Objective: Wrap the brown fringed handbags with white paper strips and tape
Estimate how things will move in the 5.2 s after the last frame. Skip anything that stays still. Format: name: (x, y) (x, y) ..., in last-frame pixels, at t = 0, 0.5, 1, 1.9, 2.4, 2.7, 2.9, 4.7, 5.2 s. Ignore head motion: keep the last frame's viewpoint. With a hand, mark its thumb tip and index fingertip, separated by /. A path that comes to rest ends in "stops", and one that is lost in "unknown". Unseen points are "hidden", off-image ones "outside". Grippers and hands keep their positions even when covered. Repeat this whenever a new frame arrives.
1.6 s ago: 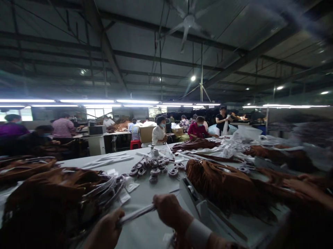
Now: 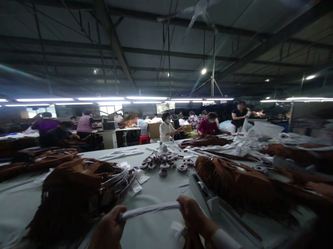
brown fringed handbag: (190, 239) outside outside outside outside (152, 234) (150, 217) (139, 240) (139, 240)
coiled strap wrapped in white paper: (163, 173) (163, 173) (163, 173) (163, 173) (163, 173) (163, 173) (163, 173) (154, 193) (149, 192)
right hand: (180, 205)/(177, 208) outside/(187, 235) (182, 200)/(185, 195) outside outside unknown

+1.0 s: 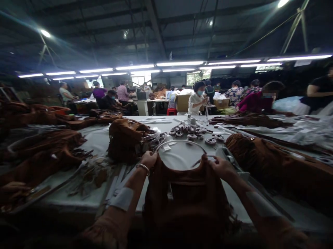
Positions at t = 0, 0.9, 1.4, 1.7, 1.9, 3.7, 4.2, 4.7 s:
brown fringed handbag: (185, 204) (183, 194) (182, 185) (180, 175) (179, 165) (175, 173) stops
coiled strap wrapped in white paper: (189, 140) (189, 140) (189, 140) (189, 140) (189, 140) (183, 151) (179, 149) (178, 150)
left hand: (159, 153)/(158, 156) (170, 192)/(167, 191) (162, 166)/(160, 167) (166, 158)/(163, 156) (174, 155)/(174, 149) (178, 144)/(175, 146) (179, 150)/(175, 148) (179, 150)/(176, 149)
right hand: (209, 162)/(211, 160) (206, 208)/(201, 204) (201, 207)/(198, 198) unknown

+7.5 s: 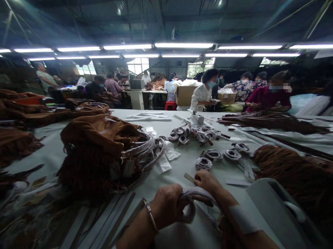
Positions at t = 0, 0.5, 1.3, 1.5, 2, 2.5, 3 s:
brown fringed handbag: (224, 239) (230, 238) outside outside outside outside outside
paper strip: (191, 180) (206, 166) (200, 239) (195, 235) (194, 237) (205, 227) (205, 227)
right hand: (197, 181)/(196, 182) (206, 169)/(208, 172) (189, 221)/(193, 230) (186, 223)/(188, 224) (182, 212)/(184, 217) (201, 191)/(202, 220) (202, 192)/(206, 220)

